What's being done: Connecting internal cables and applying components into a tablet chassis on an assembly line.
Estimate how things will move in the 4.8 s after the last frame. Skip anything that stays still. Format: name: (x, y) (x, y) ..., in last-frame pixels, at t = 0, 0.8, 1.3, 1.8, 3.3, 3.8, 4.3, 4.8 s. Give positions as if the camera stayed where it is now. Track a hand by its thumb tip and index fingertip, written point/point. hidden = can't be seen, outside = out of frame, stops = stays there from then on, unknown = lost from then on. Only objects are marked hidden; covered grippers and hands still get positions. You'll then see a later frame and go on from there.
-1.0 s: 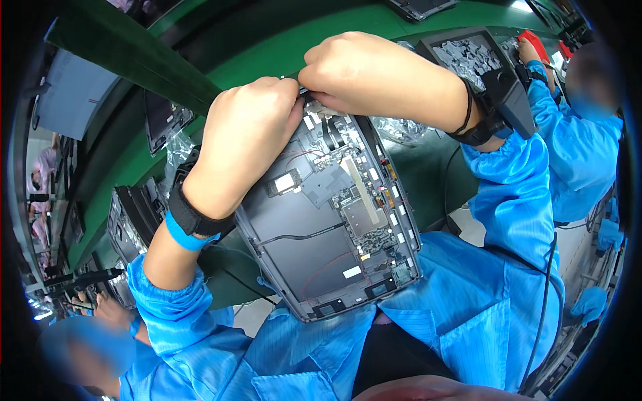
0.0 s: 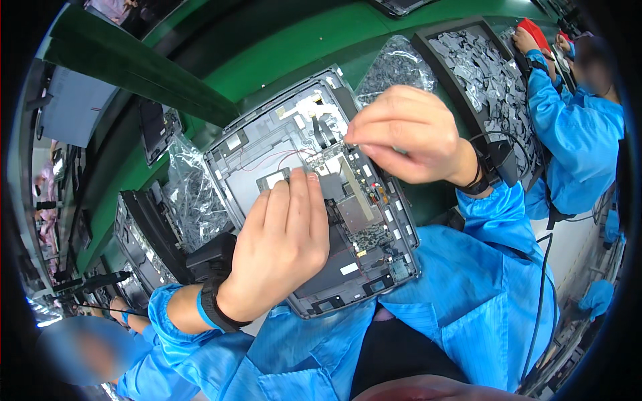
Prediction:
open tablet chassis with circuit board: (315, 195) (323, 198) (325, 195) (326, 193) (293, 29) outside (358, 9) (358, 9)
small gray plastic cover plate: (330, 181) (316, 105) (318, 105) (316, 105) hidden hidden hidden hidden
open tablet chassis with circuit board: (401, 5) (401, 5) (401, 5) (401, 5) (401, 5) (401, 5) (401, 5) (243, 44)
left hand: (299, 215)/(306, 177) (291, 112)/(288, 91) (293, 105)/(294, 91) (289, 103)/(290, 93) (229, 223)/(209, 170) (225, 215)/(201, 184) (188, 155)/(186, 127) (218, 75)/(224, 79)
right hand: (362, 148)/(355, 138) (344, 137)/(345, 127) (349, 139)/(346, 126) (343, 136)/(335, 122) outside/(321, 6) outside outside (271, 31)/(274, 32)

